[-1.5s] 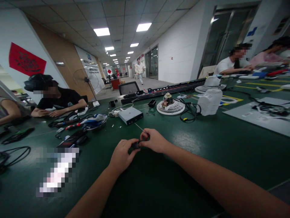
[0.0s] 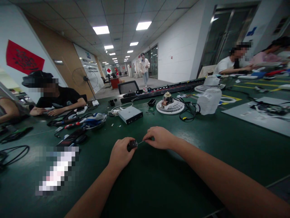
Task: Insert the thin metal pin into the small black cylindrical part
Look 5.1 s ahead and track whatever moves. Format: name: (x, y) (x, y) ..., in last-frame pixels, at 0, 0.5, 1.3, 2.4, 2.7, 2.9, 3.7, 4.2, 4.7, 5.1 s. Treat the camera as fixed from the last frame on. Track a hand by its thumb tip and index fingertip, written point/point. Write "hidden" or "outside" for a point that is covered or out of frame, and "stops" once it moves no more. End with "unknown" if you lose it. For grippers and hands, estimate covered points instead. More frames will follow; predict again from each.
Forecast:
thin metal pin tool with dark handle: (145, 140) (145, 141) (145, 141) (143, 137) (143, 132) (143, 129) (142, 133) (139, 135) (141, 133) (143, 134)
left hand: (134, 147)/(135, 142) (134, 147)/(135, 142) (134, 148)/(136, 142) (131, 145)/(131, 139) (134, 147)/(134, 140) (137, 149)/(137, 141) (137, 150)/(139, 143) (137, 150)/(138, 143) (138, 152)/(140, 146) (137, 151)/(140, 146)
right hand: (147, 141)/(143, 141) (146, 141)/(143, 142) (146, 142)/(143, 143) (143, 154)/(147, 145) (144, 142)/(145, 143) (141, 144)/(147, 139) (142, 144)/(148, 140) (141, 144)/(146, 144) (141, 146)/(147, 142) (139, 148)/(144, 143)

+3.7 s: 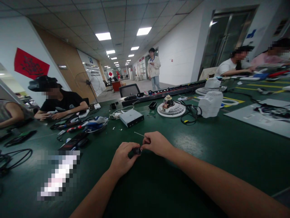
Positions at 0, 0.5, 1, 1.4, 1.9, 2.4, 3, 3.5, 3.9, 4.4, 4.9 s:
small black cylindrical part: (135, 152) (135, 152) (136, 154) (135, 153) (136, 154) (132, 148) (133, 149) (134, 150) (135, 150) (134, 148) (130, 146)
thin metal pin tool with dark handle: (143, 136) (140, 139) (142, 137) (144, 137) (143, 139) (145, 141) (145, 144) (147, 145) (147, 146) (148, 141) (142, 148)
small round metal-rimmed cap: hidden hidden hidden hidden hidden hidden hidden hidden (139, 149) (145, 159) (143, 154)
left hand: (138, 154)/(140, 147) (139, 154)/(139, 147) (139, 156)/(141, 150) (139, 155)/(141, 150) (140, 157)/(142, 150) (134, 151)/(135, 145) (135, 152)/(137, 146) (136, 152)/(139, 144) (137, 152)/(140, 144) (135, 150)/(138, 142) (132, 148)/(133, 141)
right hand: (143, 148)/(149, 144) (142, 148)/(147, 148) (143, 150)/(148, 146) (140, 152)/(146, 147) (142, 152)/(141, 137) (147, 142)/(145, 142) (145, 146)/(145, 146) (146, 146)/(147, 146) (146, 148)/(147, 148) (148, 142)/(151, 143) (143, 157)/(141, 153)

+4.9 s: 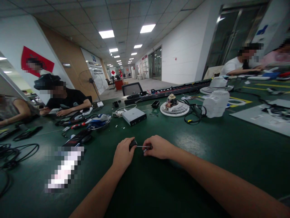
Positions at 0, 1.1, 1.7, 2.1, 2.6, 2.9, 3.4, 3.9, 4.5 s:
small black cylindrical part: (133, 144) (138, 150) (136, 150) (138, 146) (135, 144) (136, 145) (136, 146) (137, 147) (133, 146)
thin metal pin tool with dark handle: (145, 147) (146, 137) (144, 142) (145, 140) (147, 140) (148, 142) (148, 142) (149, 143) (146, 144)
small round metal-rimmed cap: (145, 152) (143, 148) (140, 149) (141, 145) (138, 142) (139, 144) (140, 144) (145, 148) (144, 146)
left hand: (134, 146)/(135, 139) (140, 153)/(141, 150) (140, 152)/(141, 148) (140, 150)/(139, 147) (136, 147)/(134, 146) (137, 148)/(135, 147) (137, 149)/(136, 148) (137, 150)/(138, 148) (133, 148)/(134, 142)
right hand: (145, 155)/(143, 151) (143, 150)/(143, 149) (144, 149)/(144, 147) (143, 145)/(143, 143) (148, 141)/(146, 141) (148, 144)/(146, 144) (149, 143)/(147, 144) (150, 144)/(149, 144) (145, 149)/(147, 147)

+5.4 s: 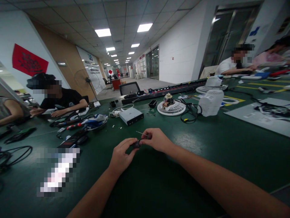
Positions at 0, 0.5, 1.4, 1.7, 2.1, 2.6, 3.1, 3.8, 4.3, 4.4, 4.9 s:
thin metal pin tool with dark handle: (143, 134) (142, 137) (142, 138) (144, 138) (144, 139) (145, 143) (144, 143) (144, 136) (142, 139) stops
small round metal-rimmed cap: (138, 144) (138, 145) (138, 146) (137, 143) (137, 144) (145, 149) (143, 147) (140, 144) (138, 143) stops
right hand: (140, 143)/(141, 141) (139, 144)/(140, 143) (139, 146)/(139, 144) (145, 138)/(143, 138) (146, 142)/(143, 142) (146, 144)/(144, 144) (145, 154)/(146, 150) (142, 143)/(140, 143) (140, 146)/(138, 143) (140, 145)/(138, 142) (144, 140)/(140, 140)

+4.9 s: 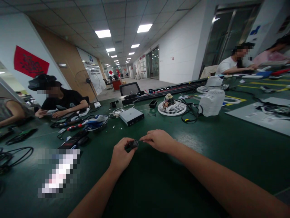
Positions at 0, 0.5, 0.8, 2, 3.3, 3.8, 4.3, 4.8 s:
small round metal-rimmed cap: (136, 144) (137, 145) (137, 145) hidden hidden (136, 144) (136, 145) (140, 149)
right hand: (145, 141)/(140, 140) (146, 142)/(144, 142) (147, 143)/(143, 143) (144, 145)/(147, 142) (140, 146)/(141, 146) (144, 141)/(141, 138) (146, 143)/(142, 144) (147, 144)/(143, 145)

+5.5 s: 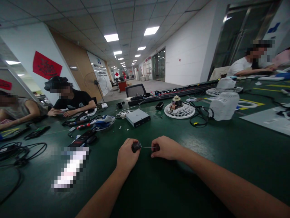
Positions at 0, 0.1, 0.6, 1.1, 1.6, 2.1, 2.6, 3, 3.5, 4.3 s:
small black cylindrical part: (136, 147) (137, 147) (141, 151) (142, 150) (142, 151) (142, 153) (142, 152) (138, 147) (140, 149) (139, 150)
thin metal pin tool with dark handle: (151, 147) (151, 143) (150, 139) (150, 142) (149, 144) (149, 144) (148, 143) (152, 141) (152, 146) (151, 147)
small round metal-rimmed cap: (147, 150) (147, 150) (147, 149) (146, 149) (147, 150) (147, 150) (146, 149) (142, 145) (144, 147) (144, 148)
left hand: (138, 148)/(139, 144) (139, 149)/(139, 144) (146, 154)/(147, 146) (145, 154)/(147, 145) unknown
right hand: (153, 156)/(153, 153) (151, 151)/(152, 149) (148, 148)/(148, 146) (147, 149)/(148, 150) (146, 150)/(146, 151) (148, 152)/(147, 149) (146, 148)/(147, 148) (155, 142)/(151, 141) (154, 147)/(150, 147) (154, 148)/(150, 149)

